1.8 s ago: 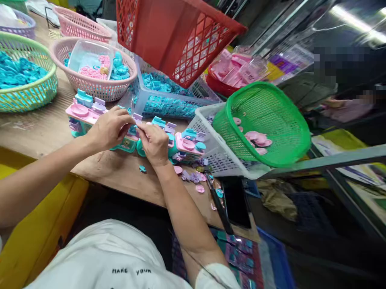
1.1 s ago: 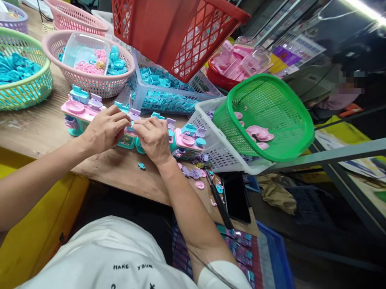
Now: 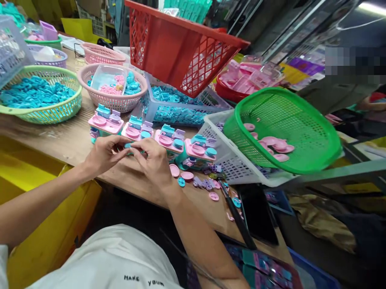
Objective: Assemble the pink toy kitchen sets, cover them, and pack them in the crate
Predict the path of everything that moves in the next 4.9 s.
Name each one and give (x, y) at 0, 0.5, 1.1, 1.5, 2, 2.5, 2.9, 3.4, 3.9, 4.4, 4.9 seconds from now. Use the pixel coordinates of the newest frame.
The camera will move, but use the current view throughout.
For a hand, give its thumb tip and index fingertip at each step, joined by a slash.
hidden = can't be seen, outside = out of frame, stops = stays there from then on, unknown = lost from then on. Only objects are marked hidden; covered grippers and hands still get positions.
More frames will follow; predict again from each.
small blue plastic peg: (128, 146) (108, 119) (105, 120) (101, 121) hidden hidden hidden (116, 124) (116, 124) hidden hidden
round blue plastic disc: (182, 182) (182, 182) (182, 182) (182, 182) (182, 182) (182, 182) (178, 190) (173, 202) (153, 171) (111, 124) hidden
left hand: (132, 150)/(131, 145) (115, 135)/(109, 115) stops
right hand: (131, 147)/(128, 147) (113, 122)/(112, 124) (109, 122)/(109, 123) (110, 126)/(110, 126) unknown

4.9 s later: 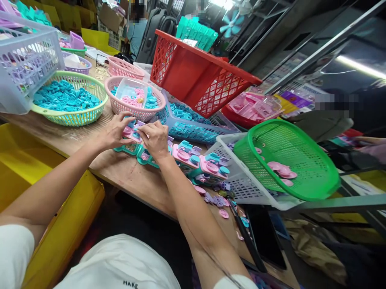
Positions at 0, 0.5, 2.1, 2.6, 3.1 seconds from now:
large red plastic basket: (200, 75) (200, 75) (208, 57) (198, 52) (203, 50)
left hand: (135, 142)/(137, 120) (134, 143)/(136, 121) (187, 66)/(192, 66) (215, 89)/(214, 67) (211, 84)/(216, 65)
right hand: (135, 130)/(136, 132) (137, 131)/(136, 131) (217, 91)/(214, 89) (213, 88)/(228, 76) (204, 95)/(210, 87)

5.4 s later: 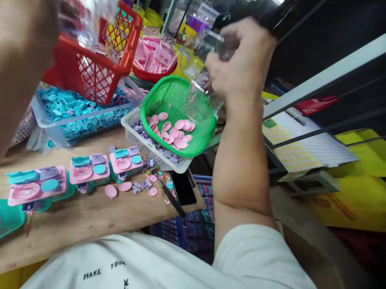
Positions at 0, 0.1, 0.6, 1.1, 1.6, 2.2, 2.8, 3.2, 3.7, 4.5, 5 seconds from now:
pink and teal toy kitchen set: (8, 218) (8, 218) (8, 218) (8, 218) outside outside (38, 209) (63, 207) (67, 208) (68, 209) (66, 211)
round blue plastic disc: outside outside outside outside outside outside outside (15, 224) hidden hidden hidden
clear plastic cover: hidden (128, 80) (126, 201) (100, 224) (98, 225) (101, 223) (94, 220) (71, 222) (49, 215) (39, 228) (36, 232)
clear plastic cover: (205, 80) (200, 100) hidden hidden hidden hidden hidden hidden hidden hidden hidden
right hand: (209, 69)/(213, 54) (198, 96)/(202, 83) (144, 186)/(143, 166) (127, 216)/(126, 192) (69, 258)/(48, 250) (95, 252)/(85, 231) (79, 252)/(64, 221) (23, 288)/outside (10, 288)/outside (14, 282)/outside (12, 283)/outside

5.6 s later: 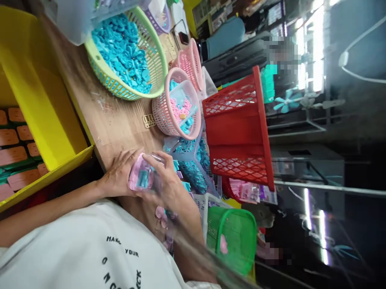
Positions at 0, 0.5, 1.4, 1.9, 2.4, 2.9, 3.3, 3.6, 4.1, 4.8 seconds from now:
pink and teal toy kitchen set: (142, 174) hidden hidden (135, 111) stops
pink and teal toy kitchen set: (170, 174) (170, 174) (170, 174) (170, 174) (162, 177) (158, 188) stops
clear plastic cover: (149, 174) hidden hidden (145, 104) stops
clear plastic cover: hidden hidden (262, 235) (242, 229) (211, 220) (175, 196) (170, 191) (168, 191) (170, 190) (172, 193)
right hand: (135, 192)/(142, 155) (203, 147)/(206, 144) (268, 240)/(271, 235) unknown

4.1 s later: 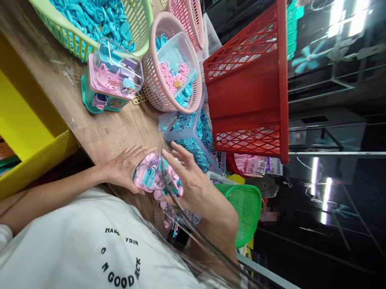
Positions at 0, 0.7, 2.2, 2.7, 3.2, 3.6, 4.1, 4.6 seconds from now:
right hand: (153, 194)/(159, 150) (163, 204)/(156, 148) (145, 194)/(159, 162) (140, 191)/(155, 157) (141, 189)/(150, 158) (142, 188)/(142, 154) (142, 189)/(149, 161) (143, 189)/(142, 156)

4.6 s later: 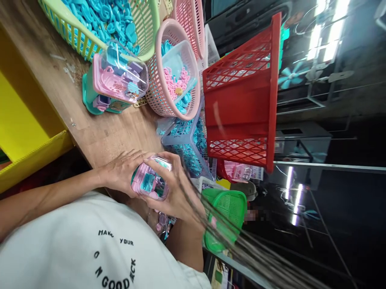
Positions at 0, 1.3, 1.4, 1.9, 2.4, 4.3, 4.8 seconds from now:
pink and teal toy kitchen set: (147, 179) (149, 180) (147, 179) (147, 180) (147, 182) hidden (144, 116)
pink and teal toy kitchen set: hidden hidden hidden hidden hidden (185, 179) (178, 171)
clear plastic cover: (154, 178) (159, 180) (157, 178) (157, 181) (155, 181) hidden (157, 107)
clear plastic cover: hidden hidden hidden hidden hidden (237, 231) (197, 209)
right hand: (142, 195)/(143, 162) (150, 194)/(155, 162) (146, 193)/(152, 162) (142, 195)/(149, 166) (142, 196)/(147, 163) (244, 236)/(234, 234) unknown

